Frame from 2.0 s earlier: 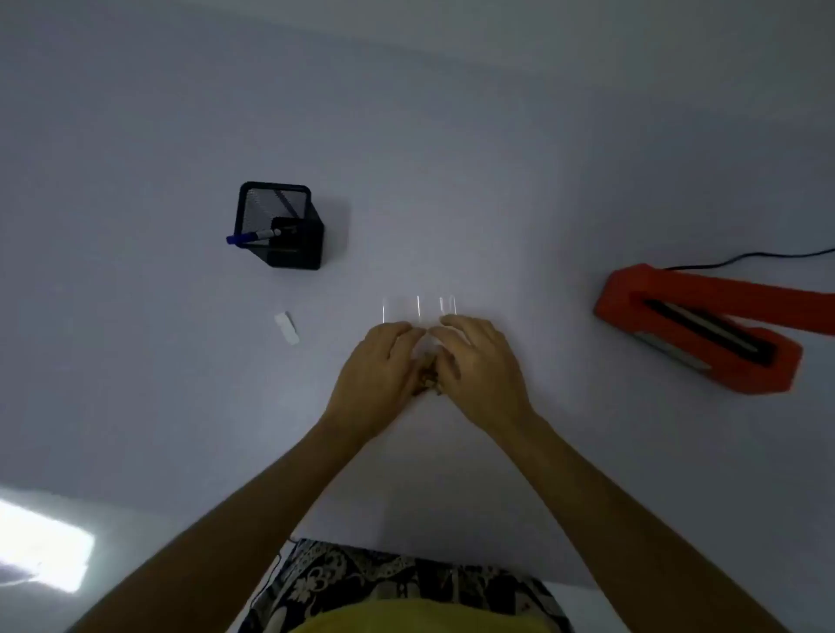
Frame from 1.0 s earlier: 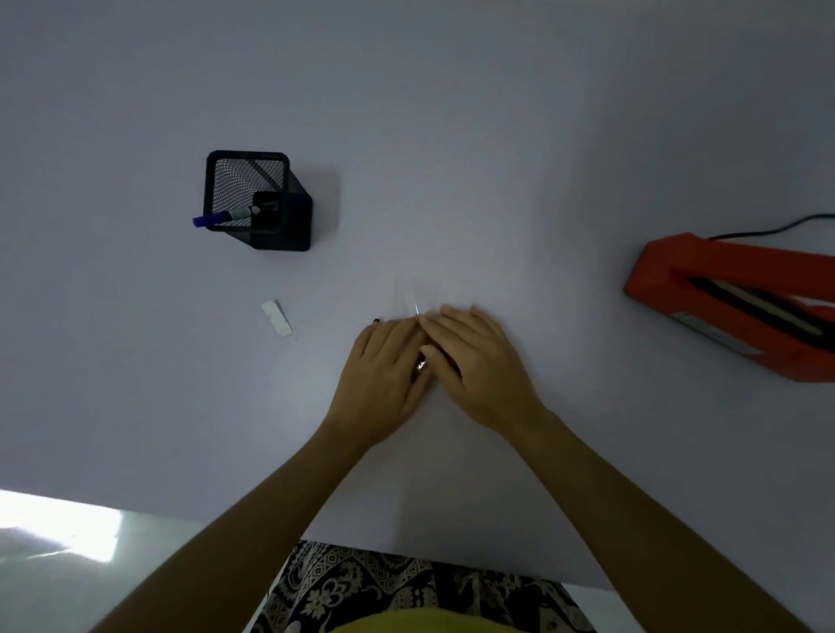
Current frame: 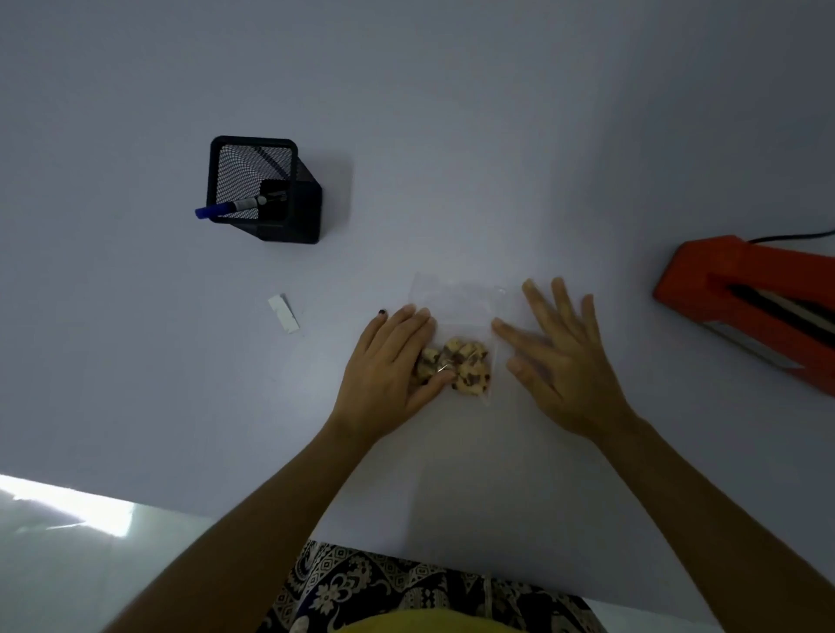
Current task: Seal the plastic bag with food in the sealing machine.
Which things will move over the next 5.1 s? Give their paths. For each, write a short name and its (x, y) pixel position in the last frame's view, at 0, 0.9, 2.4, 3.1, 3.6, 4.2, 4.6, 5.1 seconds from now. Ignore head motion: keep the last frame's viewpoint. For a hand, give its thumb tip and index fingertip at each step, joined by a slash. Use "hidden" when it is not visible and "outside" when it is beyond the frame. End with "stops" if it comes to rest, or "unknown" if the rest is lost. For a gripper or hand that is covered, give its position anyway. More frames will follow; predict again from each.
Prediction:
clear plastic bag of cookies: (453, 342) (452, 342) (454, 340) (452, 340) (456, 339) (458, 340) (465, 340) (565, 433)
left hand: (450, 364)/(427, 319) (451, 364)/(424, 315) (454, 366)/(425, 313) (453, 362)/(426, 313) (446, 357)/(426, 312) (444, 303)/(389, 267) (439, 307)/(441, 311) (545, 377)/(548, 370)
right hand: (510, 351)/(500, 315) (477, 356)/(468, 303) (454, 302)/(453, 255) (477, 345)/(473, 300) (489, 319)/(498, 320) (486, 314)/(510, 305) (503, 316)/(505, 321) (640, 421)/(617, 405)

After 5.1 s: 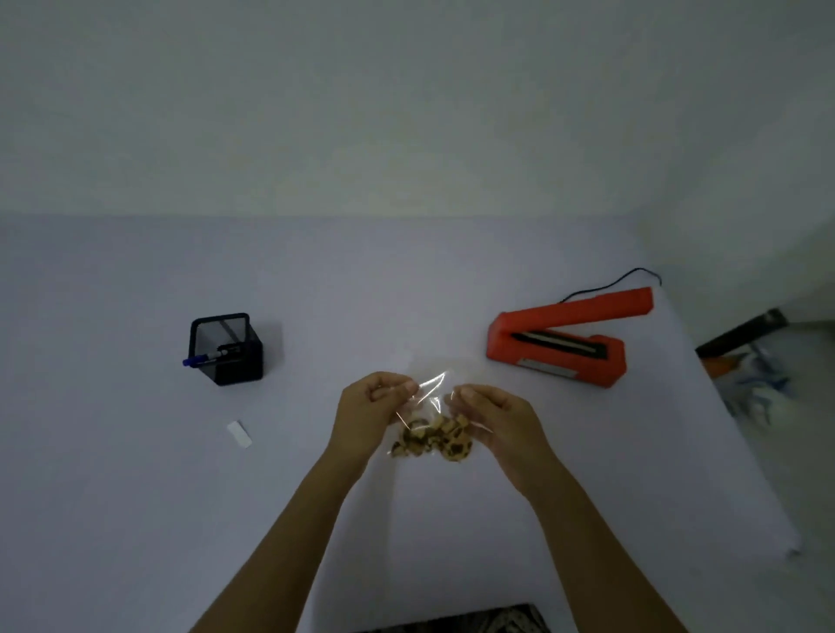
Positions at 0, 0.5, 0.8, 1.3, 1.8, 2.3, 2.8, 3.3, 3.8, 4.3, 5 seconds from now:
clear plastic bag of cookies: (433, 418) (570, 404) (585, 386) (567, 377) (563, 378) (561, 378) (561, 376) (562, 374) (562, 377) (560, 380) (555, 382)
orange heat sealing machine: (558, 343) (558, 343) (558, 343) (558, 343) (558, 343) (558, 343) (558, 343) (578, 328) (558, 347) (549, 352) (545, 352)
left hand: (411, 388)/(414, 387) (559, 381)/(564, 392) (566, 355)/(572, 374) (553, 350)/(548, 368) (552, 351)/(548, 369) (554, 348)/(548, 369) (550, 349)/(546, 369) (551, 347)/(549, 363) (551, 345)/(547, 366) (550, 348)/(545, 367) (547, 350)/(538, 371)
right hand: (463, 394)/(452, 392) (599, 389)/(585, 388) (609, 366)/(599, 370) (584, 358)/(579, 362) (581, 357)/(579, 360) (579, 357)/(577, 362) (611, 353)/(590, 369) (652, 289)/(657, 304) (635, 334)/(645, 347) (625, 341)/(642, 351) (625, 341)/(621, 364)

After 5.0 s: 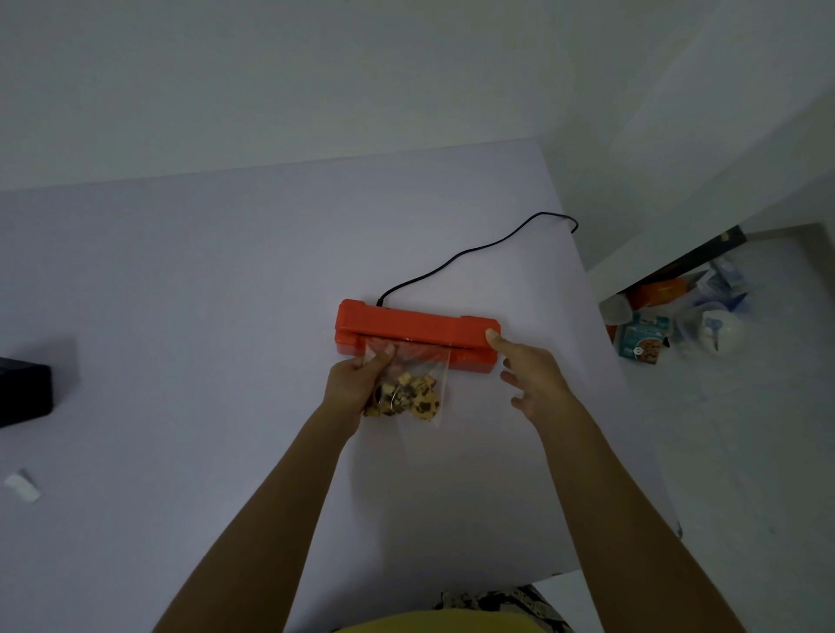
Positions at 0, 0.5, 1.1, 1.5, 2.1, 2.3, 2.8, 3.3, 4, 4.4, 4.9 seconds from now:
clear plastic bag of cookies: (407, 382) (408, 382) (407, 382) (404, 379) (404, 377) (404, 376) (405, 372) (404, 372) (407, 373) (408, 373) (407, 363)
left hand: (394, 346)/(392, 368) (395, 347)/(394, 371) (393, 351)/(396, 359) (393, 349)/(395, 361) (394, 357)/(396, 361) (395, 355)/(395, 360) (395, 355)/(395, 362) (395, 356)/(396, 362) (364, 345)/(329, 294) (367, 344)/(355, 300) (364, 346)/(353, 301)
right hand: (485, 328)/(494, 349) (485, 327)/(509, 349) (487, 328)/(514, 351) (488, 327)/(516, 351) (489, 328)/(515, 325) (490, 322)/(500, 322) (470, 301)/(440, 249) (460, 326)/(453, 329) (425, 362)/(425, 368) (432, 354)/(423, 360) (434, 344)/(423, 353)

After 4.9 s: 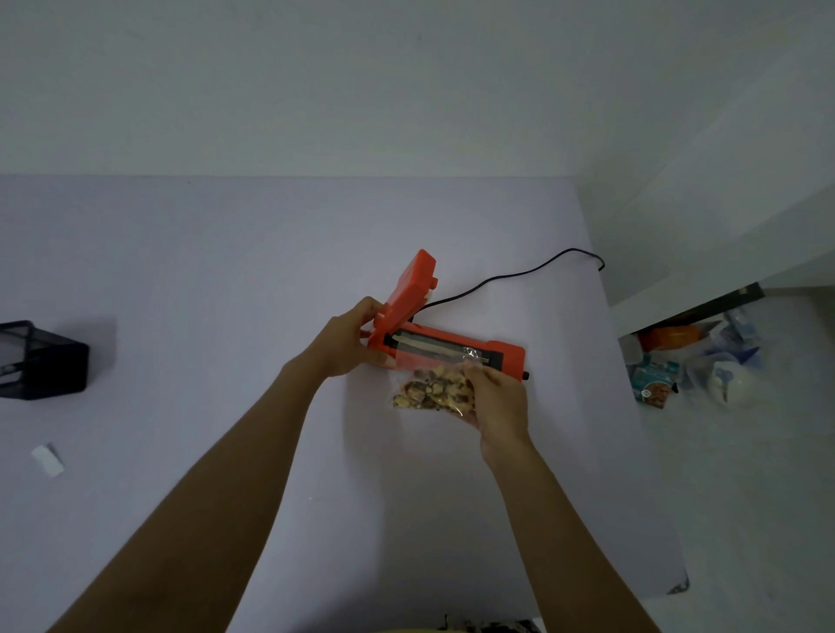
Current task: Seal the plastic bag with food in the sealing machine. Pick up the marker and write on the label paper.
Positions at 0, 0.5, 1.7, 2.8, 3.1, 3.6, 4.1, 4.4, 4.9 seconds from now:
clear plastic bag of cookies: (436, 381) (429, 379) (438, 374) (269, 439) (252, 440) (254, 440) (250, 440) stops
orange heat sealing machine: (444, 348) (445, 347) (445, 343) (484, 334) stops
left hand: (393, 360)/(387, 315) (393, 361)/(386, 317) (392, 362)/(384, 319) (230, 441)/(236, 445) (213, 437)/(216, 444) (224, 431)/(211, 455) (203, 431)/(200, 444) (44, 434)/(55, 432) outside
right hand: (464, 366)/(453, 373) (459, 365)/(447, 374) (469, 361)/(457, 367) (288, 430)/(289, 429) (277, 424)/(281, 428) (291, 418)/(301, 423) (292, 407)/(304, 418) (198, 383)/(215, 382) (2, 368)/(30, 332)

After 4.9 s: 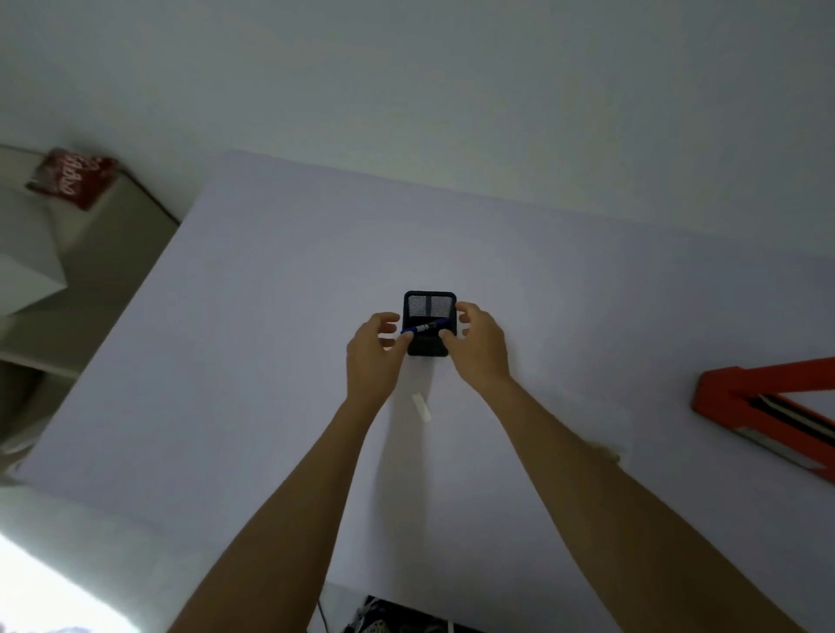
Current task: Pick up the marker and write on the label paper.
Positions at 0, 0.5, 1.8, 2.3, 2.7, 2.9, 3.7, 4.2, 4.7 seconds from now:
blue marker: (424, 328) (415, 308) (471, 311) (440, 433) (434, 441) (434, 442) (439, 432) (436, 427) (446, 412)
small blue marker cap: (407, 333) (393, 301) (331, 360) (357, 369) (362, 326) stops
left hand: (407, 331)/(396, 318) (383, 293)/(386, 292) (339, 363)/(339, 361) (360, 375)/(360, 363) (410, 397)/(414, 385) (414, 403)/(415, 394) (411, 412)/(410, 398) (418, 395)/(419, 390) (406, 397)/(419, 390)
right hand: (444, 328)/(457, 305) (434, 306)/(443, 299) (440, 290)/(416, 289) (412, 418)/(421, 412) (416, 435)/(420, 417) (415, 434)/(420, 419) (428, 432)/(426, 420) (422, 428)/(426, 418) (440, 409)/(437, 409)

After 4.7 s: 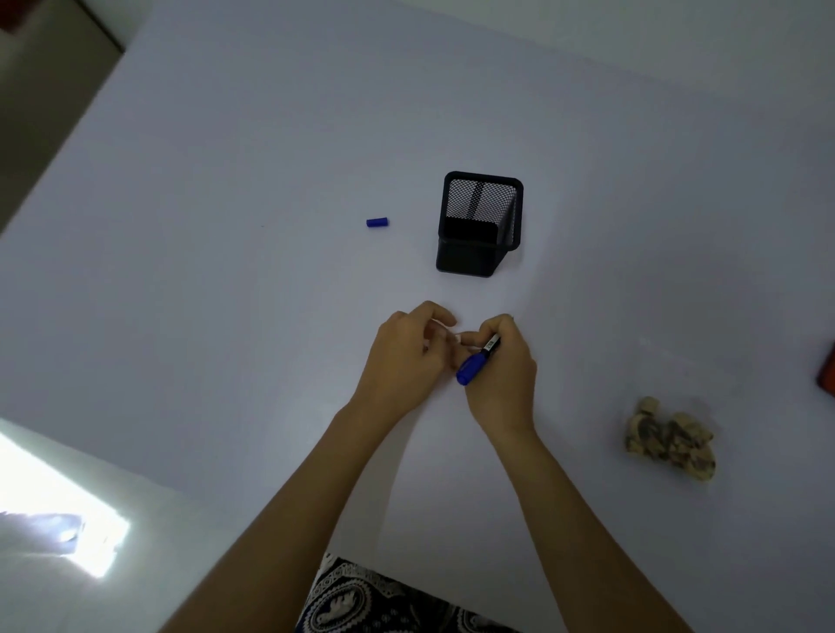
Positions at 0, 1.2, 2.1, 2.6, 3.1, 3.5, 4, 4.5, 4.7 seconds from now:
blue marker: (484, 352) (466, 364) (482, 368) stops
small white label paper: (451, 334) (438, 354) hidden hidden hidden (438, 350) stops
left hand: (434, 328)/(451, 320) (432, 373)/(436, 357) (431, 377)/(433, 351) stops
right hand: (476, 348)/(476, 349) (453, 321)/(448, 339) (451, 327)/(458, 349) (456, 332)/(458, 351) (460, 335)/(461, 355) (463, 335)/(463, 355) (467, 344)/(465, 359) (457, 342)/(459, 355) (457, 340)/(459, 354)

